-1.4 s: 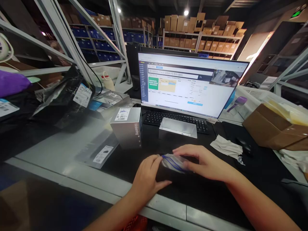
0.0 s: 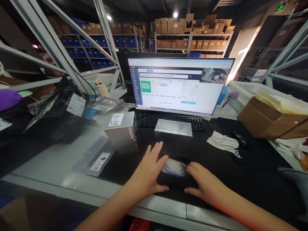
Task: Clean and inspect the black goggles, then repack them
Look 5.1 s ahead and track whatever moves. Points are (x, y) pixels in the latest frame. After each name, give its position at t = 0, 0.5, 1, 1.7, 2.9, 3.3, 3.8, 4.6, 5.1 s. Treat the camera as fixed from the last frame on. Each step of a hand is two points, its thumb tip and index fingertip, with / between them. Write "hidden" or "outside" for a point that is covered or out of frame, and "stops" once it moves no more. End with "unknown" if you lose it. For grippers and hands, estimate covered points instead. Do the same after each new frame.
black zippered goggle case: (174, 179) (172, 173) (178, 147) (181, 154) (178, 161) (178, 162) (166, 180) (175, 172) (172, 166)
left hand: (164, 185)/(168, 158) (165, 180)/(170, 145) (168, 172)/(151, 136) (184, 169)/(175, 145) (170, 165)/(174, 149) (188, 177)/(187, 165) (162, 174)/(164, 167) (162, 181)/(163, 182) (172, 180)/(170, 146)
right hand: (188, 190)/(186, 178) (183, 188)/(177, 147) (193, 151)/(192, 135) (185, 150)/(180, 138) (210, 147)/(204, 157) (179, 148)/(181, 156) (163, 166)/(166, 173) (209, 145)/(207, 154) (187, 154)/(182, 164)

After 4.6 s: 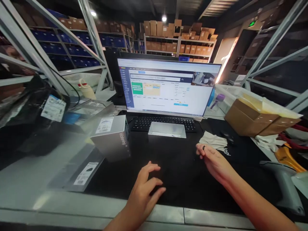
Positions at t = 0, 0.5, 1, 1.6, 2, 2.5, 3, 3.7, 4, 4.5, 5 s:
black zippered goggle case: (172, 176) (170, 171) (187, 166) (186, 159) (189, 156) (194, 168) (199, 148) (204, 125) (203, 128) (172, 151) (176, 152)
silver inner box tray: (167, 131) (167, 131) (167, 131) (167, 131) (167, 131) (167, 131) (167, 131) (166, 138) (172, 157) (172, 156) (176, 155)
left hand: (159, 188)/(160, 189) (170, 186)/(166, 150) (176, 183)/(181, 146) (176, 172)/(181, 140) (183, 170)/(175, 138) (186, 191)/(185, 151) (189, 154)/(196, 126) (158, 147)/(159, 150) (162, 173)/(168, 174) (162, 173)/(164, 165) (162, 172)/(163, 164)
right hand: (204, 147)/(202, 155) (186, 158)/(181, 168) (200, 127)/(195, 137) (189, 127)/(184, 131) (206, 126)/(198, 133) (188, 133)/(187, 141) (203, 149)/(197, 119) (219, 114)/(220, 108) (220, 117)/(221, 110) (185, 136)/(186, 134) (184, 153)/(190, 155)

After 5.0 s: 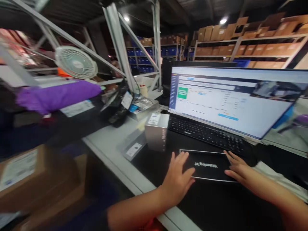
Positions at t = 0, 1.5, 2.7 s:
black zippered goggle case: (208, 166) (207, 154) (206, 158)
silver inner box tray: (208, 168) (207, 158) (206, 161)
silver box sleeve with goggle picture: (157, 132) (160, 131) (177, 141)
left hand: (190, 178)/(192, 170) (147, 126)/(145, 130) (166, 138)/(161, 139)
right hand: (219, 171)/(225, 177) (221, 170)/(225, 144) (200, 171)/(213, 141)

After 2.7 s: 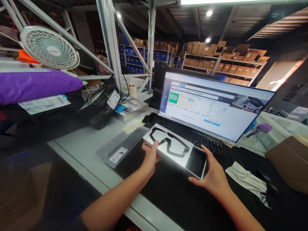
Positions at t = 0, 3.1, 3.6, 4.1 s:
silver box sleeve with goggle picture: (168, 146) (193, 176) (189, 168) (189, 168)
clear plastic bag with label: (119, 149) (119, 149) (121, 144) (123, 139)
left hand: (159, 142)/(153, 143) (172, 186)/(182, 156) unknown

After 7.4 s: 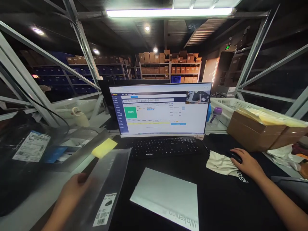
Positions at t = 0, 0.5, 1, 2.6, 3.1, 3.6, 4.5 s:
silver box sleeve with goggle picture: (166, 198) (166, 198) (166, 198) hidden outside outside hidden
clear plastic bag with label: (106, 189) (106, 189) (106, 189) hidden hidden (108, 184) (105, 216)
yellow sticky note pad: (104, 148) (104, 148) (104, 148) (104, 148) (104, 148) (104, 148) (120, 141)

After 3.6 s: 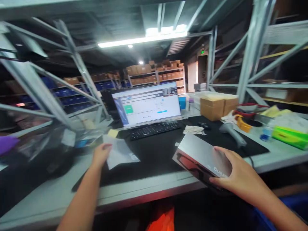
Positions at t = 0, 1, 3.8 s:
silver box sleeve with goggle picture: (202, 160) hidden (163, 140)
clear plastic bag with label: (119, 153) (120, 175) hidden
left hand: (114, 144)/(112, 144) (111, 135)/(109, 135) unknown

